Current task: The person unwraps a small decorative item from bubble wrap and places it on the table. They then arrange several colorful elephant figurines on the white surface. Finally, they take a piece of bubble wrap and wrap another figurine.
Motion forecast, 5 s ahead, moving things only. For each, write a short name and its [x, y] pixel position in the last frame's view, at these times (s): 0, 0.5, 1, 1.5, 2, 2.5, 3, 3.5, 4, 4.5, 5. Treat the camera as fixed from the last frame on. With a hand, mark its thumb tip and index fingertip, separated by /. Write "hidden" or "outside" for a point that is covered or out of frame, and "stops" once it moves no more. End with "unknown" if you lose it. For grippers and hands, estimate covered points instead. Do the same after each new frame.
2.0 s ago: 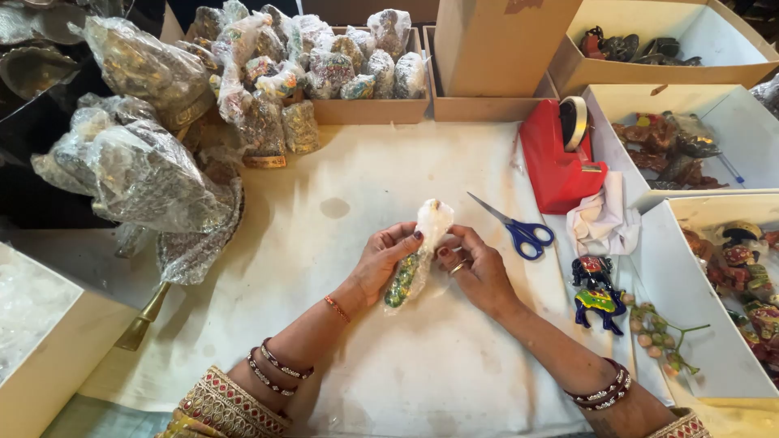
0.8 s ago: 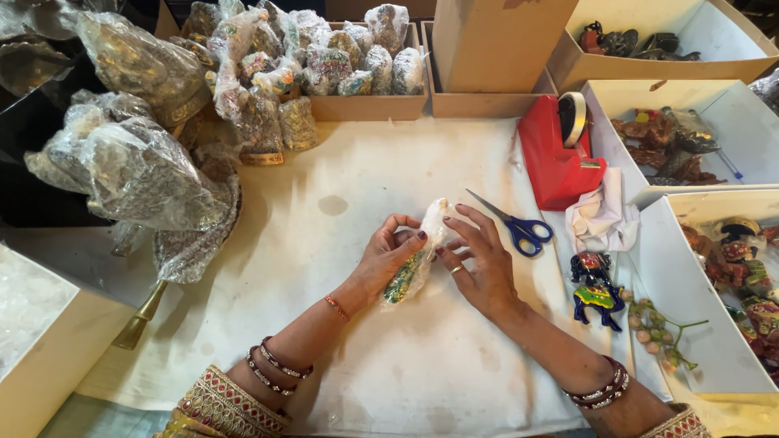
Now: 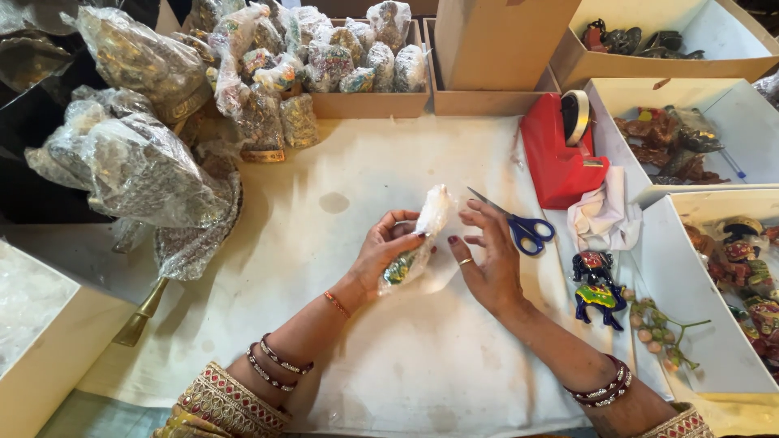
bubble-wrapped slender green figurine: [417, 238] [432, 244] [476, 204] [461, 219] [441, 232] [463, 219] [462, 222] [457, 213] [463, 218] [450, 196] [469, 206]
left hand: [419, 237]/[421, 217] [402, 216]/[426, 221] [429, 255]/[423, 207] [419, 240]/[420, 237] [397, 219]/[400, 223] [412, 229]/[431, 220] [420, 232]/[426, 238] [412, 227]/[416, 240] [419, 232]/[425, 240] [422, 236]/[412, 206] [436, 255]/[426, 220]
right hand: [452, 238]/[464, 211] [470, 227]/[465, 215] [515, 200]/[508, 195] [489, 211]/[494, 204] [478, 223]/[480, 211] [501, 207]/[498, 204] [491, 216]/[498, 204] [489, 218]/[491, 203] [486, 221]/[481, 213] [459, 238]/[453, 230] [460, 239]/[454, 230]

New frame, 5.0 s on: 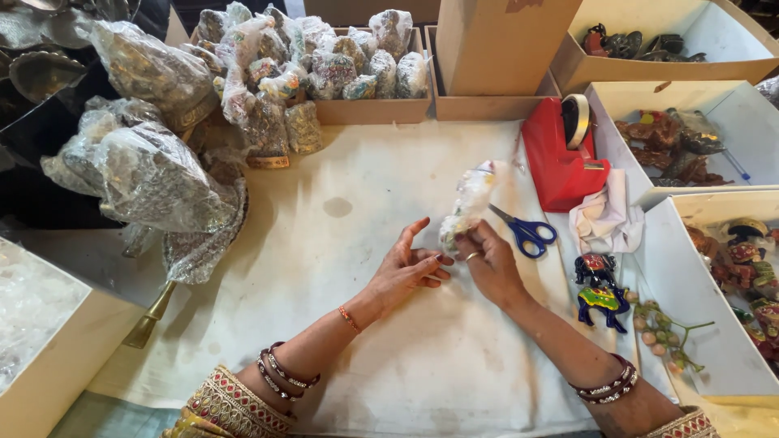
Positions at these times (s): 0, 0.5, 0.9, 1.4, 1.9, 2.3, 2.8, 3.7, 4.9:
bubble-wrapped slender green figurine: [469, 207] [441, 228] [432, 246] [425, 246] [428, 251] [427, 245] [432, 240] [432, 243] [431, 247]
left hand: [436, 255]/[427, 222] [418, 253]/[450, 232] [429, 260]/[448, 245] [433, 257]/[433, 248] [437, 261]/[434, 256] [433, 254]/[432, 246] [428, 247]/[425, 238] [429, 252]/[427, 245] [435, 254]/[427, 250]
right hand: [460, 239]/[454, 230] [461, 252]/[450, 252] [467, 257]/[443, 260] [442, 257]/[444, 241] [452, 256]/[453, 245] [468, 253]/[451, 229] [474, 236]/[466, 217] [469, 229]/[469, 228] [458, 243]/[442, 236]

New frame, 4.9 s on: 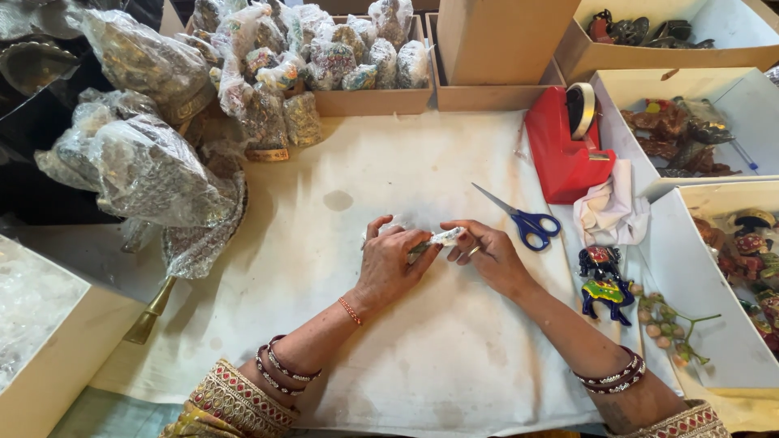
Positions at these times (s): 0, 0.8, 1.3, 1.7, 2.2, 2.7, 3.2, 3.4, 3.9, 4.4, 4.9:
left hand: [436, 247]/[428, 243] [436, 247]/[428, 242] [433, 244]/[427, 238] [435, 249]/[428, 244] [437, 253]/[431, 249] [435, 249]/[430, 246] [437, 252]/[435, 227] [434, 248]/[433, 241] [429, 247]/[428, 246] [430, 245]/[436, 219] [434, 245]/[428, 237]
right hand: [459, 235]/[443, 228] [472, 227]/[454, 220] [462, 230]/[466, 231] [458, 238]/[451, 236] [453, 240]/[439, 244] [455, 236]/[440, 236] [463, 248]/[446, 237] [465, 251]/[445, 239] [455, 254]/[442, 241] [462, 245]/[452, 235] [453, 246]/[451, 231]

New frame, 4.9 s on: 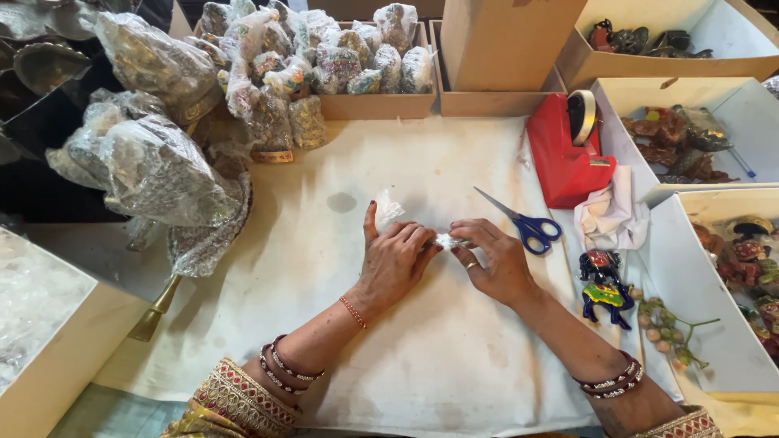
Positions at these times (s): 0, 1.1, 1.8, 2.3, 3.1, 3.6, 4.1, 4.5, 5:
bubble-wrapped slender green figurine: [428, 236] [441, 231] [431, 219] [429, 225] [448, 246] [443, 248] [449, 241] [440, 234] [435, 227]
left hand: [437, 246]/[431, 238] [418, 228]/[420, 216] [416, 218]/[368, 177] [421, 220]/[415, 199] [442, 245]/[427, 204] [439, 246]/[428, 209] [444, 240]/[442, 228] [427, 224]/[432, 219] [426, 224]/[424, 215]
right hand: [456, 248]/[454, 233] [469, 231]/[466, 222] [466, 240]/[464, 227] [457, 245]/[459, 235] [464, 243]/[459, 225] [451, 249]/[450, 242] [453, 245]/[459, 234] [474, 228]/[468, 227] [467, 232]/[461, 237]

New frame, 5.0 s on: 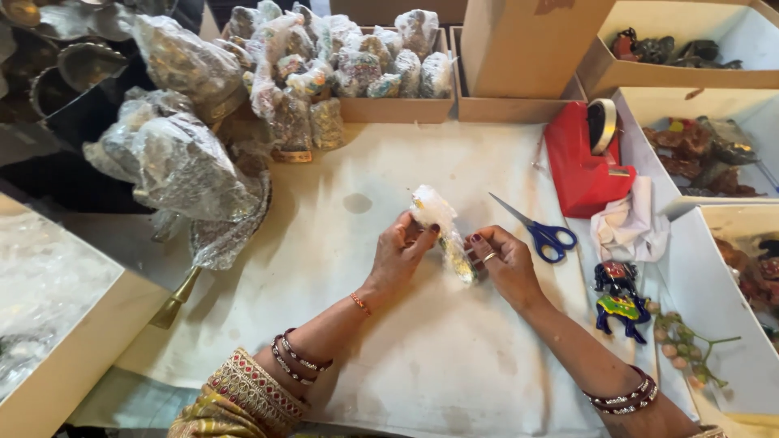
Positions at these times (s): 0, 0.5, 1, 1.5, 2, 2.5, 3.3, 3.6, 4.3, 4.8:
bubble-wrapped slender green figurine: [443, 231] [329, 126] [242, 86] [238, 80] [243, 66] [235, 59] [237, 66] [237, 66] hidden hidden
left hand: [435, 229]/[434, 220] [336, 136]/[313, 123] [250, 103]/[216, 85] [247, 99]/[223, 94] [249, 88]/[225, 79] [251, 88]/[230, 83] [383, 180]/[376, 154] [453, 251]/[457, 211] [450, 237]/[450, 221] [447, 234]/[445, 222]
right hand: [476, 239]/[469, 243] [468, 247]/[463, 251] [465, 257]/[461, 259] [459, 263]/[459, 267] [458, 263]/[460, 265] [459, 264]/[461, 266] [451, 260]/[453, 260] [453, 260]/[453, 256] [452, 273]/[453, 265] [702, 300]/[686, 277]

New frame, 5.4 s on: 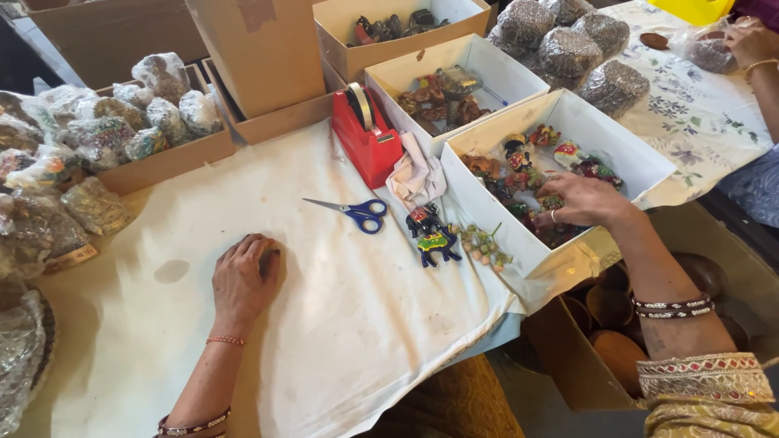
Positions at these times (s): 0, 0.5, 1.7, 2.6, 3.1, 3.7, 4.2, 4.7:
green painted elephant figurine: hidden hidden [484, 174] [452, 159] [390, 261] stops
right hand: [545, 225]/[541, 196] [563, 164]/[562, 167] [478, 198]/[480, 167] [456, 169]/[463, 157] [403, 253]/[402, 239] [506, 199]/[502, 177] [510, 203]/[498, 179] [532, 157]/[527, 152]

